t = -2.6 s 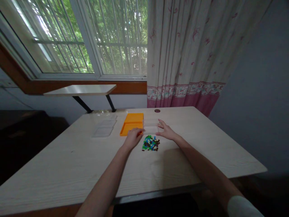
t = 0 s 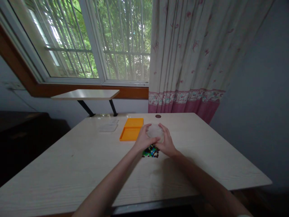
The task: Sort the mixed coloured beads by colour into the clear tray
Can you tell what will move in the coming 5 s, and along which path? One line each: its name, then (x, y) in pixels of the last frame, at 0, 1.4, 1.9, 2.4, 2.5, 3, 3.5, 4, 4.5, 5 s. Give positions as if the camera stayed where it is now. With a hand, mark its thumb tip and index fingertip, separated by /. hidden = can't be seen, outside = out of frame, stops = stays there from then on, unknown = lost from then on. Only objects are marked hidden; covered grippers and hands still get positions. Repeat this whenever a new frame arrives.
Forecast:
clear hinged plastic box: (154, 133) (147, 137) (149, 138) (152, 131) (152, 131) (167, 127) (165, 133) (164, 133) stops
left hand: (158, 138)/(151, 124) (151, 142)/(147, 130) (142, 138)/(147, 129) (146, 139)/(145, 129) (147, 139)/(145, 130) (146, 140)/(145, 130) (143, 139)/(145, 138) (142, 139)/(143, 139) stops
right hand: (155, 142)/(160, 125) (152, 147)/(149, 141) (161, 131)/(159, 129) (165, 131)/(163, 125) (162, 139)/(161, 124) (173, 134)/(174, 119) (172, 140)/(172, 125) (170, 139)/(171, 124) stops

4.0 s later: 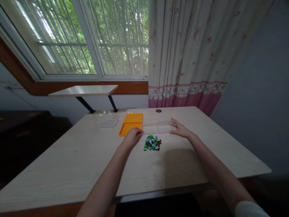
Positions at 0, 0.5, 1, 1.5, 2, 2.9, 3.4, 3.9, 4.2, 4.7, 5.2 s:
clear hinged plastic box: (109, 124) (109, 124) (109, 124) (109, 124) (109, 124) (152, 131) (149, 132) (154, 134) (154, 134) (151, 126) (183, 114)
left hand: (143, 134)/(144, 133) (141, 134)/(143, 134) (141, 134)/(142, 134) (121, 121)/(118, 120) (115, 120)/(105, 119) (150, 135)/(148, 126) (154, 136)/(148, 126) (151, 140)/(150, 126) (144, 134)/(147, 124) (148, 136)/(144, 123) (149, 134)/(149, 132)
right hand: (170, 133)/(171, 118) (169, 133)/(170, 119) (169, 133)/(170, 119) (170, 129)/(171, 118) (173, 122)/(175, 113) (156, 138)/(156, 128) (156, 138)/(151, 133) (164, 126)/(160, 126) (167, 120)/(160, 123) (156, 137)/(160, 118) (186, 120)/(191, 108)

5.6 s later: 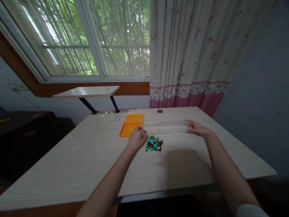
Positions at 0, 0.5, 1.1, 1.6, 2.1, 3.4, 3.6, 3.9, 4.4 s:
small clear plastic box: (115, 118) (115, 118) (115, 118) (115, 118) (116, 118) (111, 128) (111, 125) (149, 127) (156, 133)
left hand: (147, 135)/(146, 133) (145, 134)/(145, 134) (144, 132)/(144, 132) (145, 132)/(144, 130) (114, 121)/(112, 114) (109, 132)/(108, 126) (112, 125)/(109, 122) (148, 130)/(147, 123) (156, 136)/(152, 127)
right hand: (187, 131)/(185, 120) (184, 131)/(183, 121) (182, 130)/(182, 119) (183, 130)/(183, 120) (186, 119)/(186, 114) (195, 113)/(190, 113) (190, 114)/(185, 114) (166, 128)/(163, 120) (159, 139)/(156, 129)

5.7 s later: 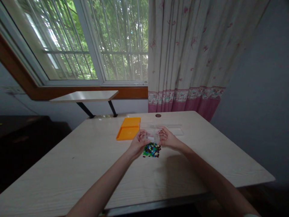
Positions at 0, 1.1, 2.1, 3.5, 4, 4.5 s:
small clear plastic box: (153, 137) (190, 130) (187, 131) stops
left hand: (149, 142)/(146, 132) (139, 138)/(141, 136) (140, 137)/(141, 136) (147, 148)/(152, 144) (148, 146)/(152, 144) (151, 144)/(152, 145)
right hand: (158, 145)/(157, 128) (195, 135)/(196, 125) (194, 125)/(194, 122) (155, 147)/(154, 147) (156, 145)/(155, 145) (155, 145)/(154, 146)

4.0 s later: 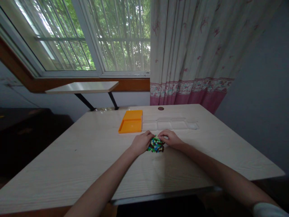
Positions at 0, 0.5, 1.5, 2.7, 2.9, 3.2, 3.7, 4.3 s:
white bead piece: hidden hidden (151, 128) (138, 126) (134, 126) stops
left hand: (151, 139)/(155, 137) (155, 137)/(156, 137) (148, 131)/(149, 131) (138, 125)/(138, 126) (133, 125)/(131, 126) (133, 127)/(131, 127) (150, 137)/(152, 136) (157, 141)/(158, 139)
right hand: (159, 138)/(158, 138) (158, 138)/(158, 138) (160, 140)/(157, 139) (163, 138)/(159, 138) (162, 143)/(161, 142) (160, 147)/(160, 145) (161, 138)/(161, 140) (160, 138)/(160, 141)

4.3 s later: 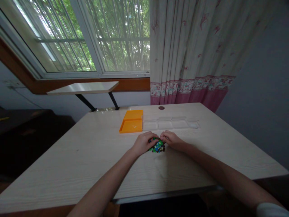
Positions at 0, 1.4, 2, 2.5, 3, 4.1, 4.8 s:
dark brown bead piece: hidden (156, 126) (147, 124) (146, 127) stops
blue bead piece: hidden hidden hidden hidden (161, 135) (164, 129) (169, 126)
left hand: (157, 140)/(159, 139) (153, 129)/(154, 127) (146, 126)/(144, 125) (145, 127)/(144, 127) (159, 137)/(159, 137) (156, 135)/(157, 134) (156, 137)/(158, 137)
right hand: (161, 137)/(161, 141) (159, 139)/(157, 138) (159, 138)/(157, 138) (163, 137)/(159, 137) (162, 135)/(160, 135) (165, 132)/(164, 130) (171, 128)/(169, 125)

